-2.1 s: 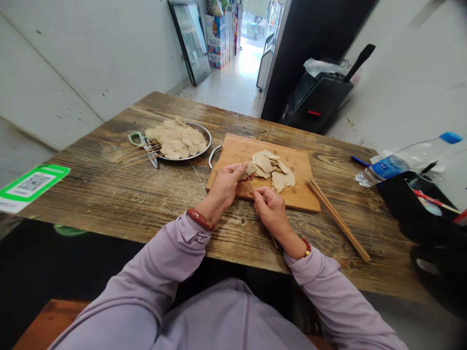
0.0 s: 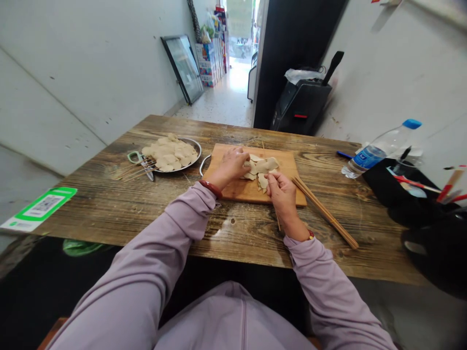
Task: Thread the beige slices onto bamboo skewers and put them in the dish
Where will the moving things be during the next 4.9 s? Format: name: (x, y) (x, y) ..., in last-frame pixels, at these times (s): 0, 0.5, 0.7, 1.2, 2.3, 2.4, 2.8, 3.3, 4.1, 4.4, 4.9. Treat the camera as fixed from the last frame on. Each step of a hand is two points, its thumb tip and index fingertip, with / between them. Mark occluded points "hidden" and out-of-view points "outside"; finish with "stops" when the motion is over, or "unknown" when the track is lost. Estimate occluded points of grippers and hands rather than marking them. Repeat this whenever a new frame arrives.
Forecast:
bamboo skewer: (274, 199) (264, 196) (250, 199) stops
beige slice: (265, 180) (253, 175) (240, 185) (238, 189) stops
beige slice: (249, 165) (227, 164) stops
left hand: (247, 167)/(249, 162) (230, 168)/(225, 164) (225, 168)/(223, 166) (224, 169)/(224, 165) (224, 170)/(224, 166) (225, 170)/(225, 167) (226, 171)/(223, 166) (222, 165)/(218, 168) stops
right hand: (267, 174)/(264, 178) (253, 184)/(252, 188) (243, 193)/(244, 198) (242, 197)/(242, 203) (242, 198)/(241, 202) (242, 198)/(241, 202) stops

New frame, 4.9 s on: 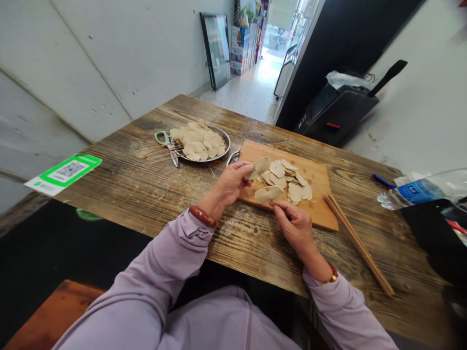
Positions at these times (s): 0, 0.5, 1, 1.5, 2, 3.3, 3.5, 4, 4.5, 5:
bamboo skewer: (277, 208) (276, 208) (276, 207) (275, 208) (276, 207) (273, 206) (270, 204) (268, 204) stops
beige slice: (268, 194) (268, 195) (268, 194) (267, 195) (268, 195) (266, 192) (262, 189) (259, 187) stops
left hand: (258, 168)/(252, 171) (261, 170)/(256, 174) (260, 169)/(258, 170) (261, 169)/(256, 175) (260, 169)/(259, 171) (266, 166)/(262, 170) (261, 165)/(256, 168) (259, 162)/(251, 169) (263, 165)/(254, 170) (263, 164)/(258, 169)
right hand: (275, 208)/(269, 207) (274, 208)/(268, 206) (273, 207)/(267, 207) (273, 208)/(267, 207) (274, 207)/(268, 207) (271, 204)/(266, 207) (268, 204)/(264, 207) (267, 206)/(263, 209) (265, 204)/(260, 208) (265, 202)/(261, 206)

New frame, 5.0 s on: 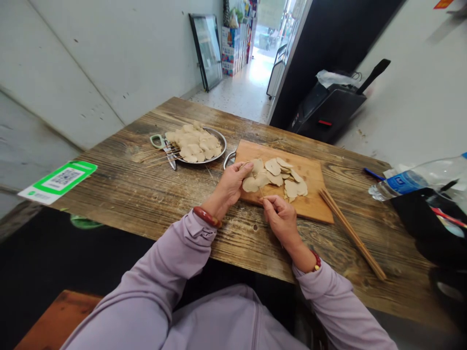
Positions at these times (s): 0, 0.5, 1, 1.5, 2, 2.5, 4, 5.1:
bamboo skewer: (263, 198) (269, 195) (269, 194) (271, 195) (272, 195) (267, 197) (266, 200) (272, 200)
beige slice: (255, 182) (267, 176) (268, 174) (273, 173) (271, 174) (260, 180) (259, 184) (267, 190)
beige slice: (255, 166) (260, 163) (262, 162) (265, 161) (264, 160) (259, 164) (258, 169) (267, 178)
left hand: (259, 163)/(255, 168) (268, 176)/(262, 171) (269, 174)/(259, 175) (263, 177)/(261, 176) (259, 172)/(255, 173) (258, 160)/(256, 166) (264, 168)/(257, 175) (272, 176)/(265, 183)
right hand: (263, 200)/(259, 204) (268, 194)/(265, 198) (268, 194)/(264, 197) (270, 193)/(266, 198) (271, 196)/(267, 200) (267, 200)/(263, 203) (267, 202)/(264, 207) (269, 198)/(267, 205)

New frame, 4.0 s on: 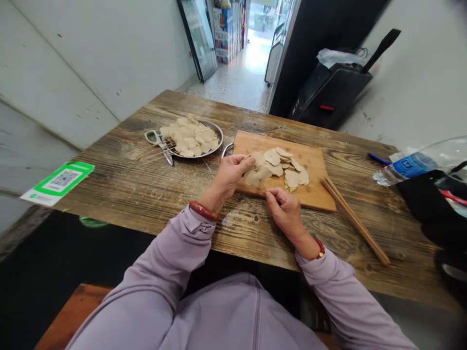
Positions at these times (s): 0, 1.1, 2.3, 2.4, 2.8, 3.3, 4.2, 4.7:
bamboo skewer: (266, 192) (271, 191) (318, 171) (321, 169) (316, 172) (314, 169) (302, 174) (296, 176)
beige slice: (258, 176) (266, 181) (318, 165) (320, 163) (316, 163) (314, 160) (302, 165) (294, 168)
beige slice: (255, 160) (264, 169) (321, 149) (324, 149) (320, 149) (319, 146) (302, 152) (294, 155)
beige slice: hidden hidden hidden hidden hidden (268, 153) (256, 165) (256, 166)
left hand: (261, 159)/(255, 167) (270, 167)/(263, 175) (253, 159)/(253, 157) (255, 163)/(257, 161) (264, 155)/(266, 150) (266, 156)/(270, 148) (248, 159)/(249, 158) (248, 159)/(248, 163)
right hand: (266, 194)/(263, 199) (268, 189)/(267, 197) (316, 169)/(309, 176) (320, 169)/(311, 175) (316, 170)/(307, 175) (314, 170)/(305, 176) (300, 173)/(294, 180) (293, 175)/(289, 182)

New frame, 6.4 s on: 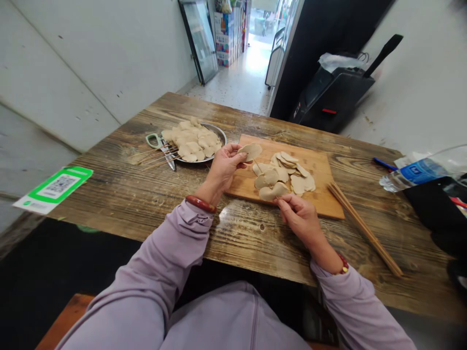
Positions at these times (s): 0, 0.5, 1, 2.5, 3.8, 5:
beige slice: (250, 152) (250, 151) (251, 151) (256, 156) (259, 158) (260, 159)
left hand: (249, 155)/(242, 150) (250, 154)/(241, 151) (251, 157)/(245, 151) (254, 157)/(250, 158) stops

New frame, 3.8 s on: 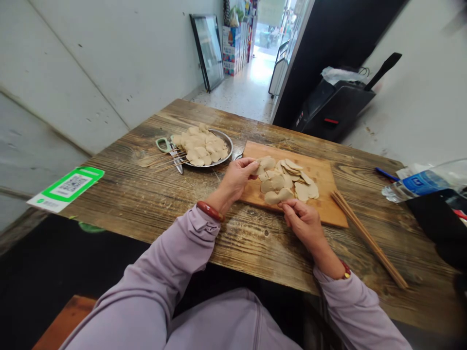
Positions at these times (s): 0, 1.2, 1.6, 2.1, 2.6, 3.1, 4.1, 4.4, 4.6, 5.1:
bamboo skewer: (283, 204) (282, 202) (282, 203) (283, 204) (282, 202) (276, 202) (275, 194) (267, 194) (262, 193) (263, 198)
beige slice: (279, 196) (277, 195) (278, 196) (278, 196) (277, 193) (272, 194) (273, 186) (264, 185) (259, 179) (260, 182)
beige slice: (273, 184) (272, 183) (272, 184) (272, 184) (273, 180) (268, 182) (270, 174) (262, 172) (254, 166) (257, 170)
beige slice: (266, 164) (266, 165) (268, 166) (269, 166) (269, 167) (263, 170) (266, 162) (261, 159) (252, 155) (255, 159)
left hand: (265, 164)/(260, 167) (263, 164)/(260, 164) (259, 164)/(261, 168) (260, 166)/(259, 174) (268, 161)/(268, 165) (271, 171)/(260, 169) (261, 152)/(267, 160) (263, 155)/(266, 159) (253, 150)/(255, 154) (258, 153)/(258, 159)
right hand: (282, 205)/(279, 211) (282, 206)/(276, 205) (281, 205)/(275, 208) (281, 205)/(278, 211) (280, 200)/(276, 205) (275, 204)/(272, 208) (274, 195)/(268, 199) (265, 194)/(262, 200) (264, 199)/(260, 202) (266, 210)/(259, 208)

